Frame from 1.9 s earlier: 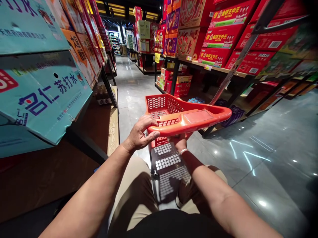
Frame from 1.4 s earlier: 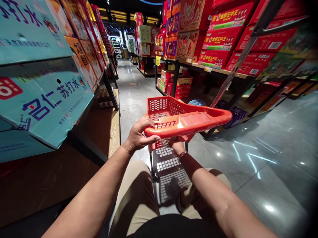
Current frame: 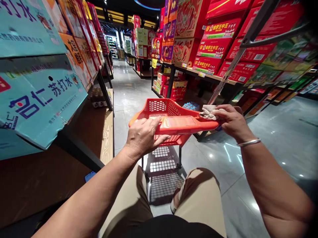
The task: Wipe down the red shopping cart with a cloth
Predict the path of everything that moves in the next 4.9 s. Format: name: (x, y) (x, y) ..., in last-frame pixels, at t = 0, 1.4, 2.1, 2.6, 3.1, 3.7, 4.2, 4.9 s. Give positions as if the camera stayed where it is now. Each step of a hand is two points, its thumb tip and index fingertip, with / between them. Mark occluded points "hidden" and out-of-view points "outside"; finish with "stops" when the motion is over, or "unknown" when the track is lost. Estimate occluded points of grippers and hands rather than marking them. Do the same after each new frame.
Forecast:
red shopping cart: (165, 124) (164, 123) (160, 124) (158, 124) (155, 125) (151, 124) (153, 124) (157, 121)
off-white cloth: (209, 112) (193, 129) (192, 127) (194, 129) (187, 134) (180, 129) (168, 144) (175, 123)
left hand: (168, 135)/(160, 117) (157, 132)/(150, 120) (173, 136)/(170, 117) (164, 136)/(164, 118) (171, 140)/(167, 130) (157, 137)/(154, 129) (150, 136)/(144, 128) (144, 136)/(141, 128)
right hand: (214, 118)/(208, 115) (197, 138)/(191, 138) (201, 133)/(195, 130) (197, 136)/(197, 134) (188, 143)/(188, 141) (183, 138)/(180, 137) (169, 149)/(168, 147) (175, 133)/(173, 123)

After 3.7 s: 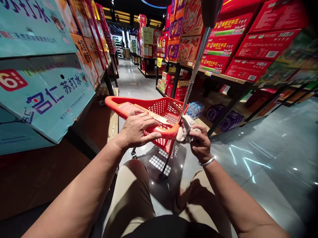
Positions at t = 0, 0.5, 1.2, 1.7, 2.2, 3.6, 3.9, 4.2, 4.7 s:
off-white cloth: (185, 128) (173, 143) (180, 122) (175, 116) (169, 144) (154, 118) (175, 115) (161, 120) (162, 133)
left hand: (162, 136)/(159, 128) (155, 134)/(149, 126) (149, 134)/(146, 126) (150, 135)/(146, 126) (147, 134)/(156, 127) (146, 130)/(144, 124) (140, 127)/(139, 123) (137, 125)/(136, 122) (135, 126)/(134, 123)
right hand: (188, 137)/(185, 136) (173, 148)/(172, 147) (180, 132)/(179, 122) (177, 119)/(173, 116) (171, 151)/(167, 148) (160, 122)/(157, 124) (182, 120)/(176, 116) (165, 128)/(162, 122) (166, 138)/(160, 137)

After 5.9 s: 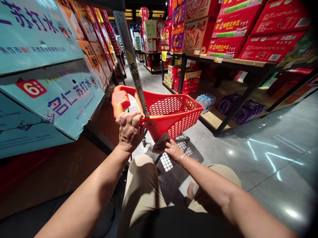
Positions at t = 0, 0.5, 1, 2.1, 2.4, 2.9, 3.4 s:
red shopping cart: (163, 115) (164, 114) (163, 113) (159, 116) (158, 116) stops
off-white cloth: (160, 143) (159, 140) hidden (167, 115) (166, 115) (185, 113) (182, 121)
left hand: (145, 125)/(144, 117) (158, 119)/(162, 114) (153, 119)/(158, 119) (147, 119)/(150, 123) stops

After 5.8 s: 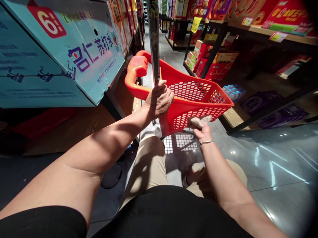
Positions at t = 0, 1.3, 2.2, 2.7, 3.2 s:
off-white cloth: (200, 122) (239, 113) (221, 106) (211, 113) (197, 107)
left hand: (168, 100)/(170, 98) (168, 99)/(168, 100) (172, 96)/(168, 97) (181, 103)/(179, 100) (184, 106)/(182, 105)
right hand: (197, 119)/(197, 120) (230, 114)/(236, 111) (227, 112)/(222, 107) (215, 123)/(211, 111) (203, 121)/(196, 109)

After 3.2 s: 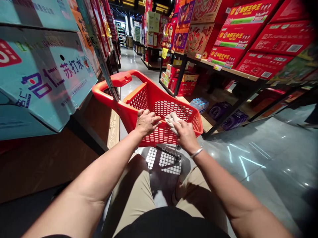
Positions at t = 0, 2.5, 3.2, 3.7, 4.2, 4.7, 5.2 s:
off-white cloth: (172, 122) (154, 120) (177, 120) (187, 127) (193, 128) (194, 129) (192, 122)
left hand: (161, 122)/(160, 121) (152, 120)/(149, 112) (152, 117)/(148, 118) (155, 120)/(158, 116) (177, 136)/(179, 126) (176, 130)/(178, 124) (170, 133)/(168, 127)
right hand: (179, 133)/(172, 123) (151, 129)/(149, 128) (185, 127)/(178, 124) (196, 136)/(187, 129) (204, 137)/(193, 132) (202, 138)/(193, 132) (197, 133)/(188, 126)

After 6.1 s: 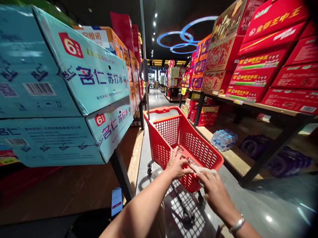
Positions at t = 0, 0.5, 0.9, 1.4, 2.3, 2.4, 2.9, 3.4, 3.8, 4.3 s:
off-white cloth: (201, 171) (214, 158) (197, 168) (214, 157) (212, 179) (213, 180) (218, 181) (211, 170) (204, 161) (198, 150)
left hand: (194, 174)/(191, 166) (198, 177)/(194, 169) (194, 177)/(192, 168) (191, 173)/(189, 167) (190, 177)/(189, 171) (190, 177)/(188, 171) (192, 177)/(188, 173) (183, 176)/(179, 174) (176, 175)/(180, 175) (172, 177)/(179, 175)
right hand: (211, 187)/(195, 174) (221, 169)/(210, 163) (205, 181)/(193, 174) (217, 171)/(207, 161) (205, 184)/(211, 179) unknown

